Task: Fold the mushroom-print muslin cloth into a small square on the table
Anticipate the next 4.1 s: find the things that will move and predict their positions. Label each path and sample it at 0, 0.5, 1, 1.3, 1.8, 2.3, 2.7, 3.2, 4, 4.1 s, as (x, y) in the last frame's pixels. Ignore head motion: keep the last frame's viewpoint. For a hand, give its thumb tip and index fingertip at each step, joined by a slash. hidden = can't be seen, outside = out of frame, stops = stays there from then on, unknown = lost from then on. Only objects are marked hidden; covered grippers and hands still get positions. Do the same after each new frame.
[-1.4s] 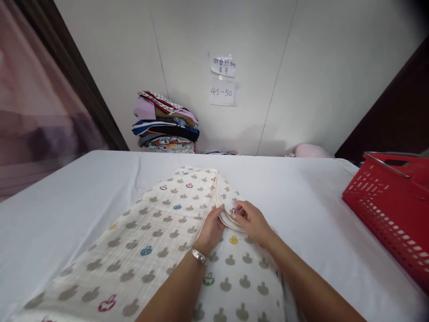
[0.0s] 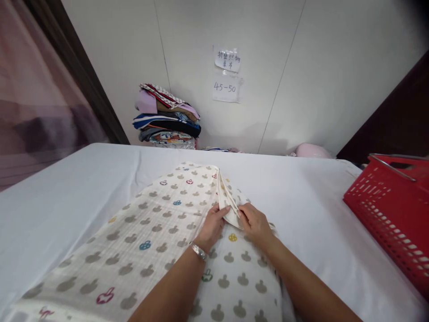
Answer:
left hand: (231, 206)/(233, 201) (235, 210)/(237, 206) (234, 208)/(238, 206) (235, 210)/(237, 207) (233, 213)/(235, 210) (233, 212)/(235, 206) (235, 211)/(236, 204) (234, 210)/(237, 206) (235, 210)/(234, 211) (235, 210)/(235, 211)
right hand: (240, 214)/(236, 213) (241, 213)/(238, 213) (239, 212)/(238, 220) (239, 213)/(237, 216) (267, 196)/(264, 196) (243, 218)/(239, 221) (242, 215)/(241, 218) (238, 219)/(238, 216) (235, 221)/(237, 215) (239, 217)/(238, 213)

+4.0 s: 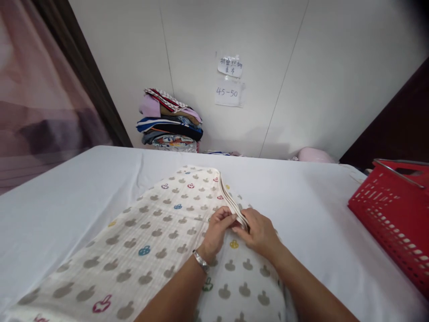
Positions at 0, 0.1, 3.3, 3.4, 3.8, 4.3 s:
mushroom-print muslin cloth: (169, 239) (169, 239) outside hidden (202, 56) (221, 246)

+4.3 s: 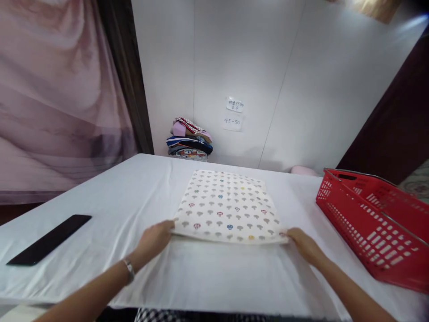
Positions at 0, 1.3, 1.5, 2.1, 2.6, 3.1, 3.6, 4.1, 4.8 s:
mushroom-print muslin cloth: (228, 205) (230, 212) (230, 210) (232, 209) (233, 209) (232, 213) stops
left hand: (166, 231)/(173, 229) (202, 245)/(203, 249) (209, 248)/(210, 250) (199, 246)/(204, 242) (183, 242)/(191, 237) (185, 253)/(191, 247) (180, 256)/(185, 253) (172, 239)/(172, 238) (175, 221)/(175, 229)
right hand: (294, 236)/(287, 236) (240, 242)/(236, 242) (241, 240)/(238, 240) (245, 243)/(236, 242) (234, 248)/(231, 246) (210, 257)/(208, 252) (189, 252)/(186, 251) (176, 255)/(174, 255) (175, 258)/(172, 258)

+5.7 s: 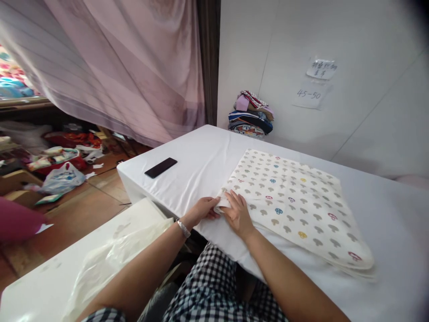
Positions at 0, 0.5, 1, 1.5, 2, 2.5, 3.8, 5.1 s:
left hand: (222, 197)/(219, 206) (225, 203)/(220, 206) (220, 204)/(219, 201) (220, 202)/(218, 196) (235, 213)/(237, 207) (253, 221)/(255, 221) (250, 227)/(257, 225) (260, 237)/(262, 237)
right hand: (223, 211)/(220, 209) (222, 214)/(222, 213) (269, 227)/(260, 222) (308, 241)/(292, 230) (297, 232)/(289, 225) (287, 234)/(283, 233) (294, 243)/(284, 241) (286, 248)/(282, 247)

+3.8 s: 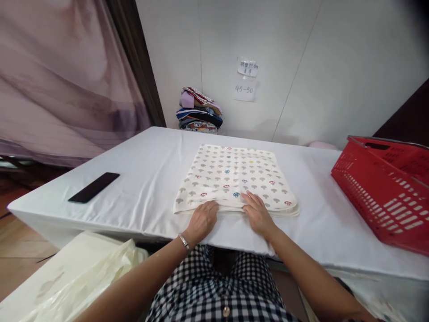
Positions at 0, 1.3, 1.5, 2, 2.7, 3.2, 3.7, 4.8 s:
left hand: (213, 213)/(219, 209) (223, 217)/(225, 217) (223, 220)/(228, 218) (223, 222)/(228, 219) (216, 222)/(221, 211) (195, 221)/(198, 207) (184, 219)/(187, 210) (172, 215)/(174, 213)
right hand: (248, 211)/(243, 213) (244, 217)/(241, 218) (243, 218)/(238, 215) (233, 209)/(229, 212) (232, 212)/(228, 213) (237, 216)/(228, 213) (209, 213)/(207, 212) (185, 213)/(181, 211)

